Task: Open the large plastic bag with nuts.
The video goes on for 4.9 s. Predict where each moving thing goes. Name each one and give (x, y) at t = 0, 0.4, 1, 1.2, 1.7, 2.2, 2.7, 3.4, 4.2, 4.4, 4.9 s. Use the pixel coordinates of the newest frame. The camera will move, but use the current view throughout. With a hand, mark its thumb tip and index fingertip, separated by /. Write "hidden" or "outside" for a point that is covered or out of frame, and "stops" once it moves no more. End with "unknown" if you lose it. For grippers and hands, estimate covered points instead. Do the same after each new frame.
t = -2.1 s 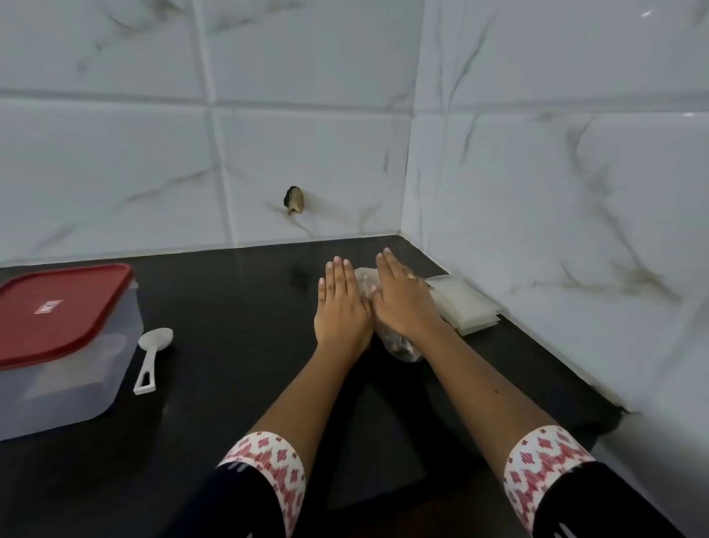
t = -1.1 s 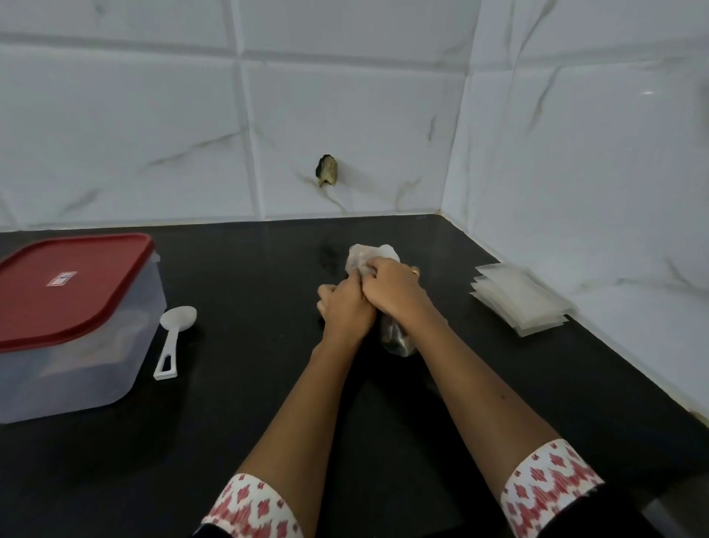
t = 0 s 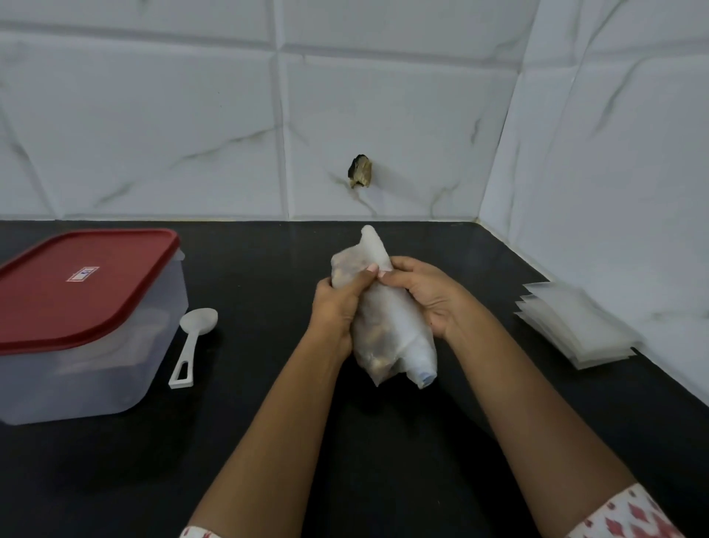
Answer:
left hand: (380, 265)/(364, 277) (361, 278)/(350, 259) (369, 278)/(340, 251) (362, 279)/(334, 247) (405, 258)/(390, 254) (384, 269)/(379, 265) (367, 275)/(398, 272) (393, 240)/(392, 251) (377, 254)/(386, 262) (359, 261)/(378, 264) (351, 257)/(341, 259)
right hand: (374, 274)/(370, 268) (380, 282)/(372, 282) (399, 265)/(385, 268) (391, 269)/(392, 266) (398, 268)/(381, 256) (401, 259)/(385, 267) (405, 252)/(390, 261) (388, 256)/(380, 240) (392, 263)/(393, 253) (414, 261)/(404, 253) (396, 270)/(409, 267)

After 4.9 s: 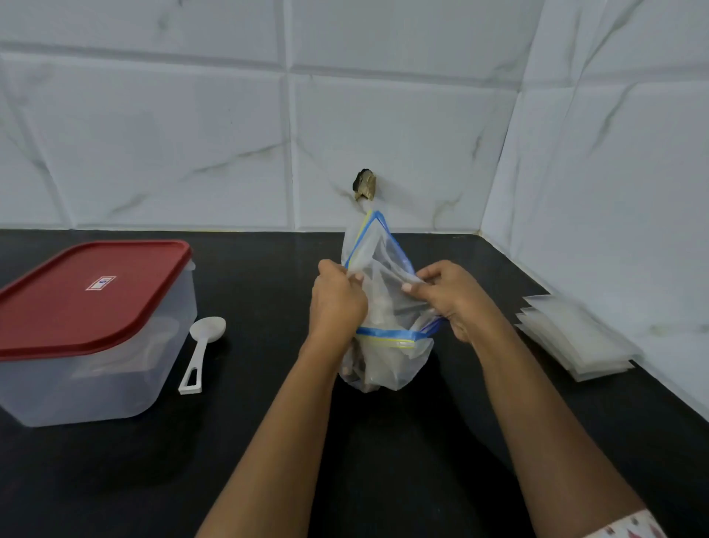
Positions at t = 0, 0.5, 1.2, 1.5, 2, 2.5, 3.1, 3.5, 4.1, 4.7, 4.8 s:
large zip bag of nuts: (383, 313) (371, 308) (375, 311) (375, 314) (377, 328) (379, 326) (378, 309) (392, 307) (377, 295) stops
left hand: (355, 269)/(345, 271) (335, 264)/(345, 273) (362, 257)/(337, 276) (345, 265)/(352, 271) (354, 244)/(336, 277) (345, 251)/(373, 261) (357, 239)/(368, 236) (388, 253)/(379, 296) (337, 242)/(372, 253) (341, 289)/(318, 302) (341, 285)/(327, 295)
right hand: (398, 282)/(411, 279) (430, 288)/(414, 279) (416, 274)/(409, 281) (423, 295)/(407, 272) (404, 273)/(405, 293) (417, 272)/(402, 278) (403, 289)/(393, 280) (422, 268)/(411, 250) (419, 284)/(404, 253) (414, 281)/(404, 279) (419, 282)/(404, 277)

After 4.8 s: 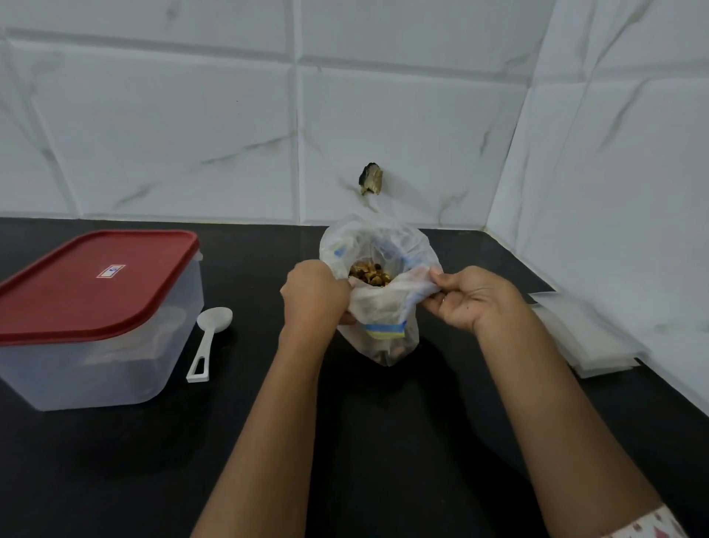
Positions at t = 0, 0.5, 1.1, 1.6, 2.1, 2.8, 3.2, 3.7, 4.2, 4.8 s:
large zip bag of nuts: (378, 289) (378, 287) (393, 295) (403, 314) (404, 328) (406, 343) (403, 322) (399, 294) (395, 281) (392, 290)
left hand: (347, 279)/(333, 288) (338, 282)/(359, 269) (348, 288)/(377, 283) (352, 288)/(361, 287) (375, 273)/(381, 290) (377, 260)/(391, 293) (351, 273)/(372, 287) (384, 276)/(337, 280) (373, 278)/(378, 279) (361, 288)/(337, 276)
right hand: (425, 276)/(410, 272) (428, 284)/(405, 276) (442, 291)/(433, 283) (418, 272)/(421, 254) (428, 273)/(418, 271) (419, 261)/(411, 289) (435, 257)/(459, 271) (443, 297)/(439, 283) (448, 302)/(432, 290) (439, 310)/(424, 286)

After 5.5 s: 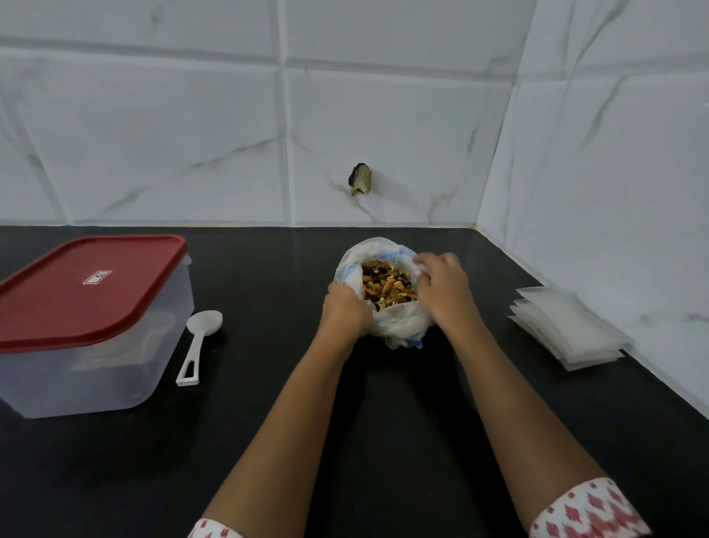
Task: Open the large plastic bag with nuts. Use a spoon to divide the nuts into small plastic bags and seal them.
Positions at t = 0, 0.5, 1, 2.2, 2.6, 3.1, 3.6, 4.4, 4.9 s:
large zip bag of nuts: (387, 293) (392, 295) (394, 292) (483, 335) stops
small clear plastic bag: (573, 319) (573, 319) (573, 319) (573, 319) (573, 319) (574, 308) (551, 275) (329, 313) (293, 330)
left hand: (357, 301)/(337, 285) (362, 285)/(363, 251) (404, 289)/(366, 253) (530, 393)/(437, 288) (562, 295)/(545, 256) (574, 331)/(545, 304) (531, 288)/(523, 255) (312, 329)/(313, 300) (246, 326)/(235, 292)
right hand: (419, 269)/(416, 252) (437, 266)/(421, 261) (401, 256)/(388, 261) (511, 308)/(487, 310) (656, 314)/(630, 293) (612, 321)/(602, 300) (595, 286)/(576, 264) (351, 326)/(342, 314) (304, 301)/(286, 296)

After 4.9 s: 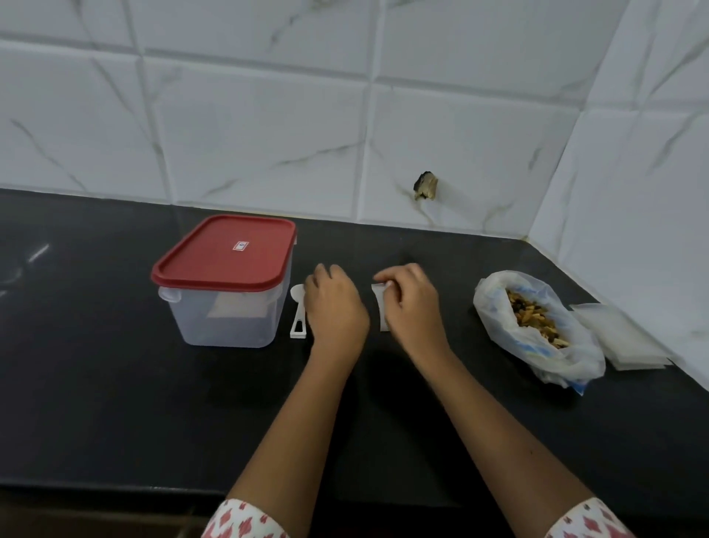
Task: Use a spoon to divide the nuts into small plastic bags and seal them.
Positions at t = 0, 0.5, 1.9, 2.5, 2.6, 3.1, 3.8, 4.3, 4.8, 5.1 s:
white plastic spoon: (299, 310) (325, 276) (462, 249) (475, 242) (476, 233) (454, 241) (566, 305) (555, 317) (551, 319) (546, 318)
small clear plastic bag: (381, 305) (408, 305) (423, 294) (430, 284) (426, 283) (422, 290) (483, 309) (485, 316) (495, 313) (494, 311)
left hand: (342, 298)/(333, 270) (328, 294)/(311, 271) (427, 262)/(439, 268) (453, 291)/(432, 250) (449, 283)/(424, 238) (449, 288)/(435, 263) (517, 319)/(492, 279) (509, 330)/(495, 289) (516, 330)/(501, 291) (516, 325)/(500, 285)
right hand: (394, 282)/(378, 278) (331, 282)/(312, 285) (447, 276)/(454, 273) (454, 265)/(460, 257) (451, 248)/(458, 249) (435, 266)/(451, 267) (575, 299)/(571, 293) (566, 310)/(555, 312) (552, 319)/(552, 320) (552, 317)/(556, 324)

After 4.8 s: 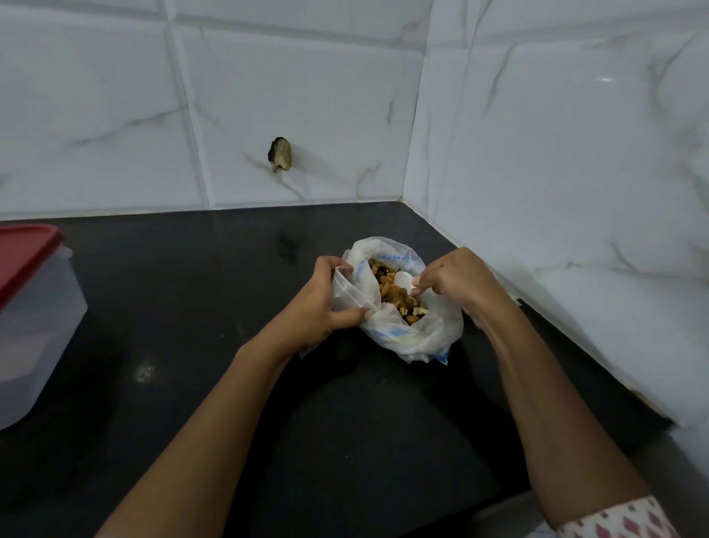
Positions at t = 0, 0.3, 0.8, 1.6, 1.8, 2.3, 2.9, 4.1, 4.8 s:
white plastic spoon: (412, 285) (409, 284) (415, 284) (421, 280) (426, 272) (393, 259) (361, 263) (396, 271) (408, 281)
small clear plastic bag: (346, 295) (344, 293) (350, 292) (344, 285) (333, 273) (343, 278) (334, 277) (339, 287) (345, 286)
left hand: (372, 308)/(353, 266) (372, 302)/(352, 260) (382, 297)/(355, 258) (379, 289)/(352, 252) (369, 275)/(349, 237) (383, 292)/(358, 244) (370, 281)/(351, 247) (362, 298)/(339, 261) (367, 296)/(349, 260)
right hand: (410, 286)/(412, 286) (413, 282)/(418, 289) (409, 272)/(418, 284) (420, 273)/(428, 280) (427, 266)/(433, 273) (392, 250)/(400, 259) (369, 270)/(365, 268) (405, 261)/(396, 271) (413, 281)/(409, 283)

